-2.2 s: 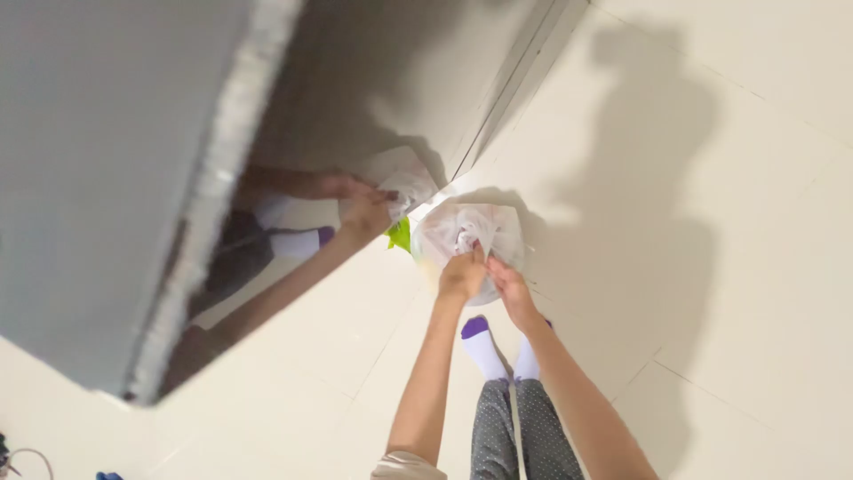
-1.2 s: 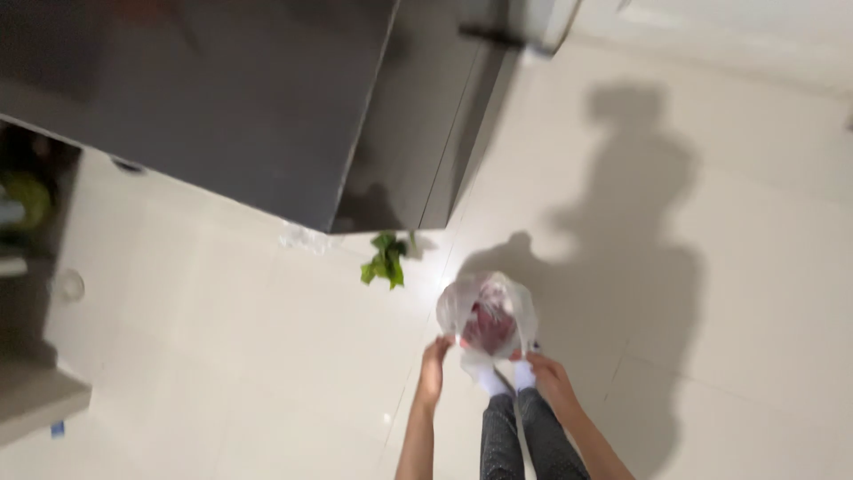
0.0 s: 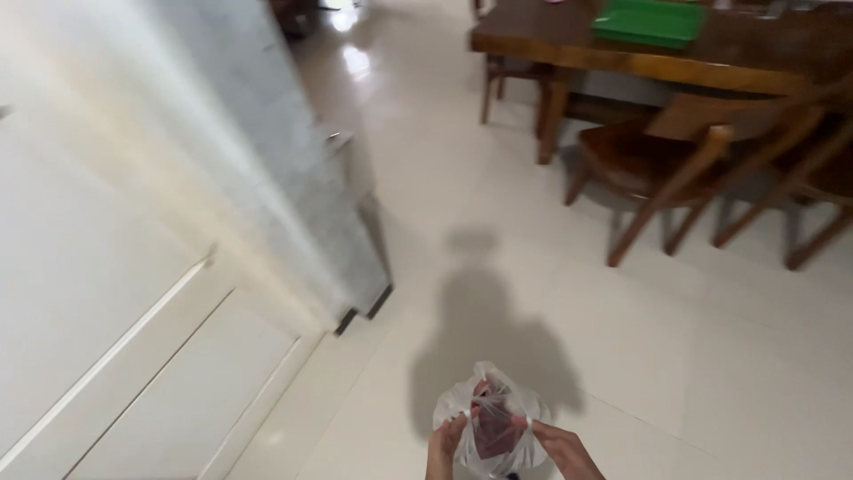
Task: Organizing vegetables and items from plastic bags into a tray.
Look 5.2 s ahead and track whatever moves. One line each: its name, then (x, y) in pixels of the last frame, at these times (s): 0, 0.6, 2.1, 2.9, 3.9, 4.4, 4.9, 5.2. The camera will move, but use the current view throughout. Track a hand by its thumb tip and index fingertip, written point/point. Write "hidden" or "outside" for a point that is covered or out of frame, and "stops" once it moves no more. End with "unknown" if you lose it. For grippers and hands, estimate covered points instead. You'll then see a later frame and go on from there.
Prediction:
large white plastic bag of vegetables: (490, 424) outside outside outside (711, 229) (616, 149) (562, 76) (547, 28)
plastic bag of red chilies and tomatoes: (493, 424) outside outside outside (705, 224) (610, 143) (558, 72) (545, 24)
left hand: (442, 421)/(469, 414) (697, 437)/(715, 467) outside outside (662, 231)/(663, 223) (575, 140)/(581, 142) (524, 65)/(536, 68) (512, 8)/(528, 7)
right hand: (544, 437)/(519, 422) outside outside outside (760, 218)/(718, 213) (658, 140)/(627, 131) (600, 62)/(585, 56) (586, 10)/(578, 0)

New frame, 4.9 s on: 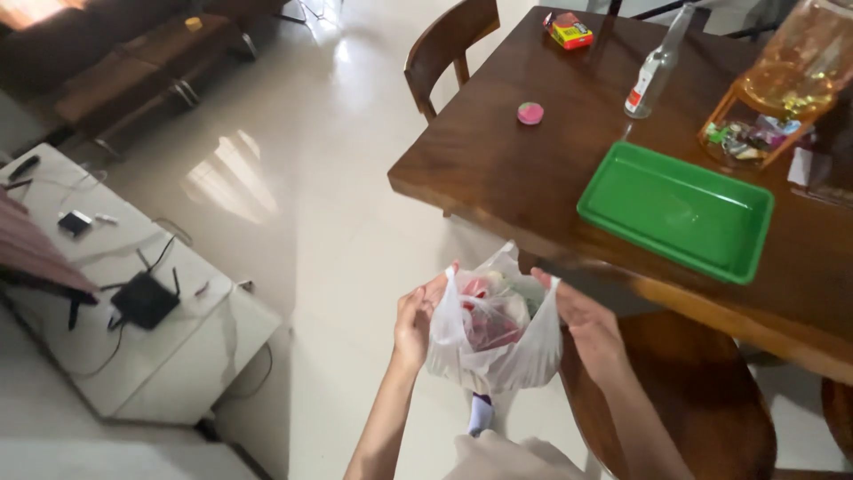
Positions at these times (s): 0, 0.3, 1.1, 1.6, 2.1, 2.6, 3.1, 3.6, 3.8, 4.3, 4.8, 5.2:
large white plastic bag of vegetables: (493, 327) (488, 222) (510, 172) (512, 170) (512, 177) (520, 178) (530, 153) (522, 181) (519, 193) (511, 194) stops
plastic bag of red chilies and tomatoes: (488, 315) (474, 193) (493, 122) (503, 116) (503, 124) (518, 126) (519, 99) (523, 126) (513, 148) (494, 148) stops
left hand: (420, 290)/(452, 273) (411, 147)/(450, 139) (444, 106)/(474, 105) (451, 104)/(481, 104) (455, 103)/(485, 102) (476, 78)/(508, 80) (526, 37)/(561, 46) (608, 85)/(612, 129) (504, 68)/(534, 79) (466, 197)/(500, 194) (454, 180)/(456, 161) (487, 197)/(505, 185)
right hand: (574, 329)/(547, 282) (561, 193)/(548, 154) (578, 160)/(582, 132) (565, 158)/(565, 138) (582, 158)/(579, 144) (606, 122)/(600, 116) (499, 166)/(506, 134) (464, 184)/(483, 150) (517, 223)/(525, 200) (531, 218)/(543, 200) (559, 215)/(569, 203) (563, 221)/(570, 212)

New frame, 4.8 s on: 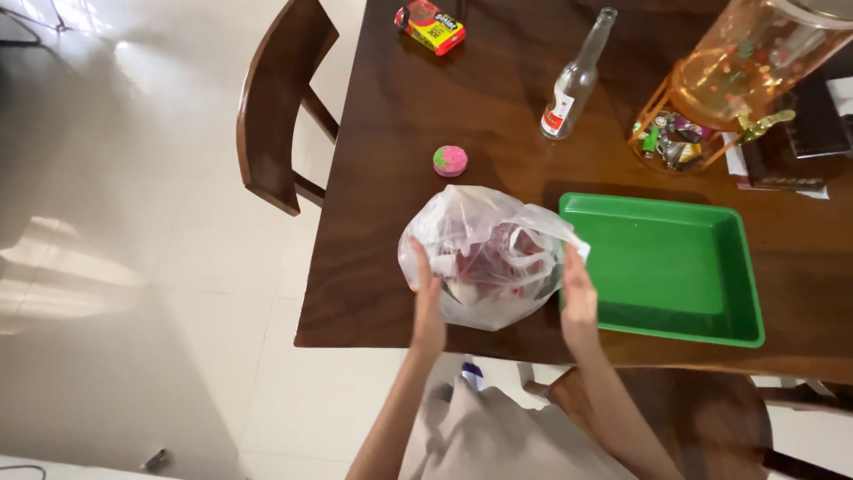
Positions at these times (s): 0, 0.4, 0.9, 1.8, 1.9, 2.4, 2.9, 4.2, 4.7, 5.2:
plastic bag of red chilies and tomatoes: (498, 256) (498, 256) (498, 256) (519, 224) (518, 223) (521, 227) (553, 230) (603, 148) (585, 163) (549, 156)
left hand: (435, 278)/(418, 241) (483, 279)/(488, 246) (506, 244)/(499, 219) (512, 232)/(518, 225) (515, 235)/(522, 227) (497, 243)/(510, 235) (485, 232)/(505, 214) (571, 89)/(575, 83) (544, 117)/(551, 104) (508, 212)/(509, 173)
right hand: (577, 271)/(569, 241) (575, 268)/(566, 243) (566, 223)/(558, 205) (549, 234)/(544, 223) (548, 236)/(545, 219) (543, 231)/(542, 219) (600, 218)/(591, 204) (654, 120)/(658, 107) (641, 132)/(648, 117) (646, 208)/(612, 179)

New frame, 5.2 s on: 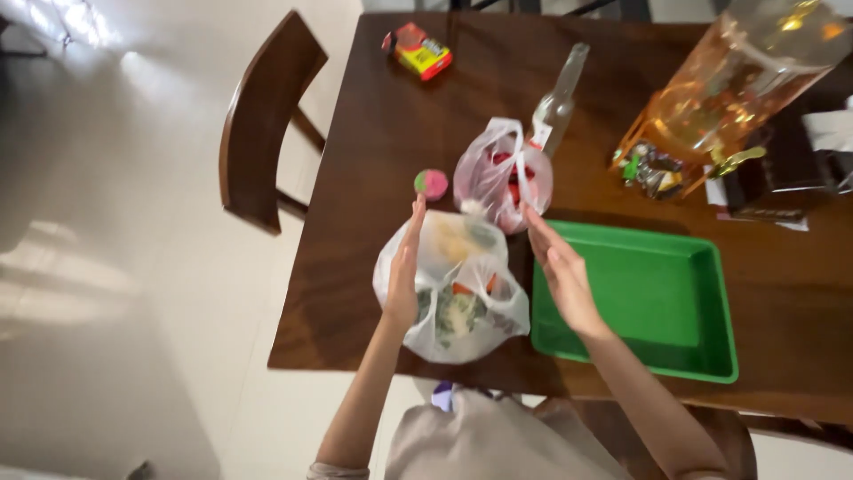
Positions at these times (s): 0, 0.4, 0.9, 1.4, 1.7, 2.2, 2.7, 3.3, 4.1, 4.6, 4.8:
large white plastic bag of vegetables: (450, 287) (450, 287) (441, 284) (442, 281) (442, 279) (431, 282) stops
left hand: (408, 248)/(421, 205) (388, 326)/(398, 281) (415, 292)/(422, 274) (373, 278)/(366, 249) (410, 290)/(411, 267) (395, 300)/(393, 272) (387, 253)/(390, 230) (396, 324)/(395, 291) (408, 296)/(390, 266) (386, 293)/(382, 271) (397, 294)/(399, 288)
right hand: (552, 247)/(529, 213) (504, 305)/(479, 277) (475, 281)/(462, 277) (503, 239)/(502, 254) (487, 265)/(482, 245) (472, 278)/(464, 260) (471, 242)/(462, 219) (482, 293)/(469, 273) (420, 304)/(428, 286) (425, 304)/(427, 299) (438, 304)/(441, 300)

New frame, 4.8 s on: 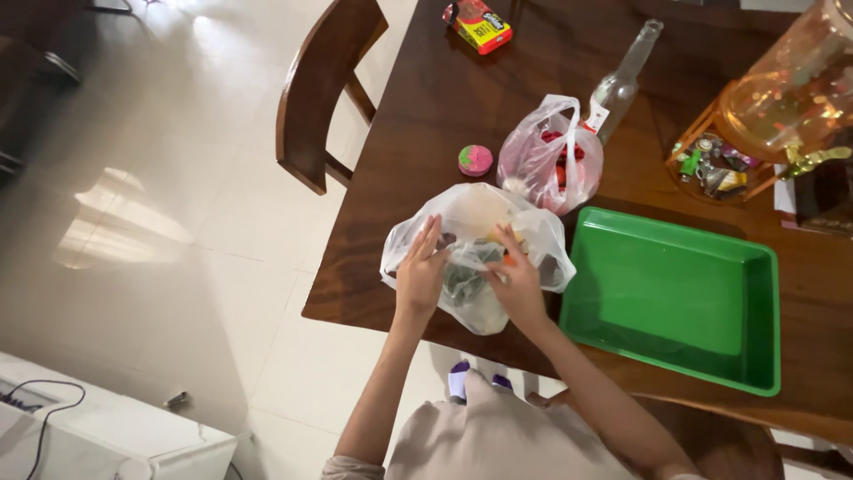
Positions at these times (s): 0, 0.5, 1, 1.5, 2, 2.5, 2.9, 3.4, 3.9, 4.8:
small knotted bag of green vegetables: (464, 273) (539, 241) (653, 183) (632, 172) (631, 168) (645, 199) stops
left hand: (444, 259)/(446, 253) (547, 195)/(556, 180) (675, 139)/(678, 130) (654, 127)/(655, 120) (659, 130)/(655, 98) (551, 190)/(557, 154) (456, 263)/(471, 224) (440, 293)/(452, 257) (452, 324)/(439, 287) (460, 312)/(445, 297)
right hand: (483, 273)/(486, 269) (588, 232)/(593, 218) (714, 164)/(720, 148) (685, 140)/(690, 130) (679, 145)/(696, 126) (659, 195)/(635, 170) (580, 258)/(557, 233) (543, 279)/(528, 264) (501, 334)/(503, 287) (495, 304)/(498, 294)

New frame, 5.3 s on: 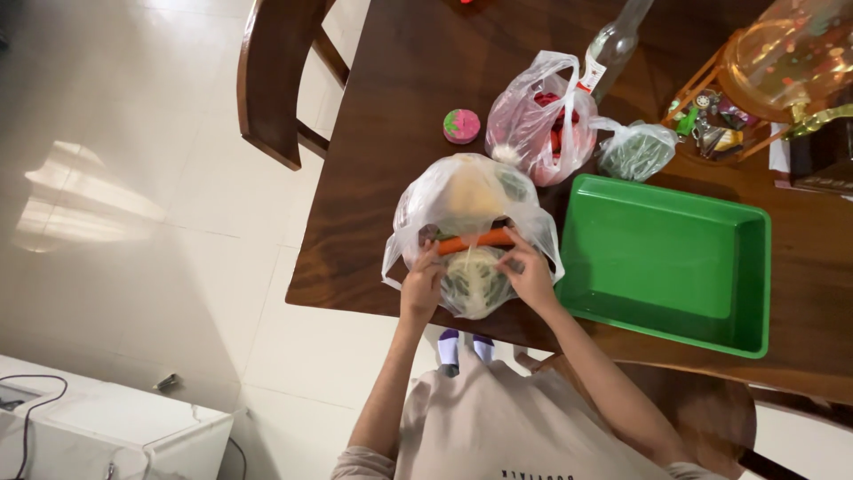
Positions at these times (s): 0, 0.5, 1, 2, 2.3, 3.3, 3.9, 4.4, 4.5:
cabbage wedge in clear bag: (473, 280) (483, 279) (562, 252) (627, 217) (616, 220) (625, 250) stops
left hand: (441, 272)/(443, 271) (453, 267)/(450, 267) (542, 228)/(536, 227) (633, 186)/(630, 180) (628, 182)/(623, 177) (507, 318)/(516, 260) (452, 336)/(464, 288) (467, 301)/(458, 269) (476, 287)/(464, 259)
right hand: (495, 266)/(502, 265) (512, 269)/(516, 268) (618, 253)/(620, 249) (681, 202)/(685, 198) (671, 200)/(675, 197) (619, 296)/(597, 266) (548, 311)/(526, 284) (511, 258)/(498, 252) (499, 257)/(495, 253)

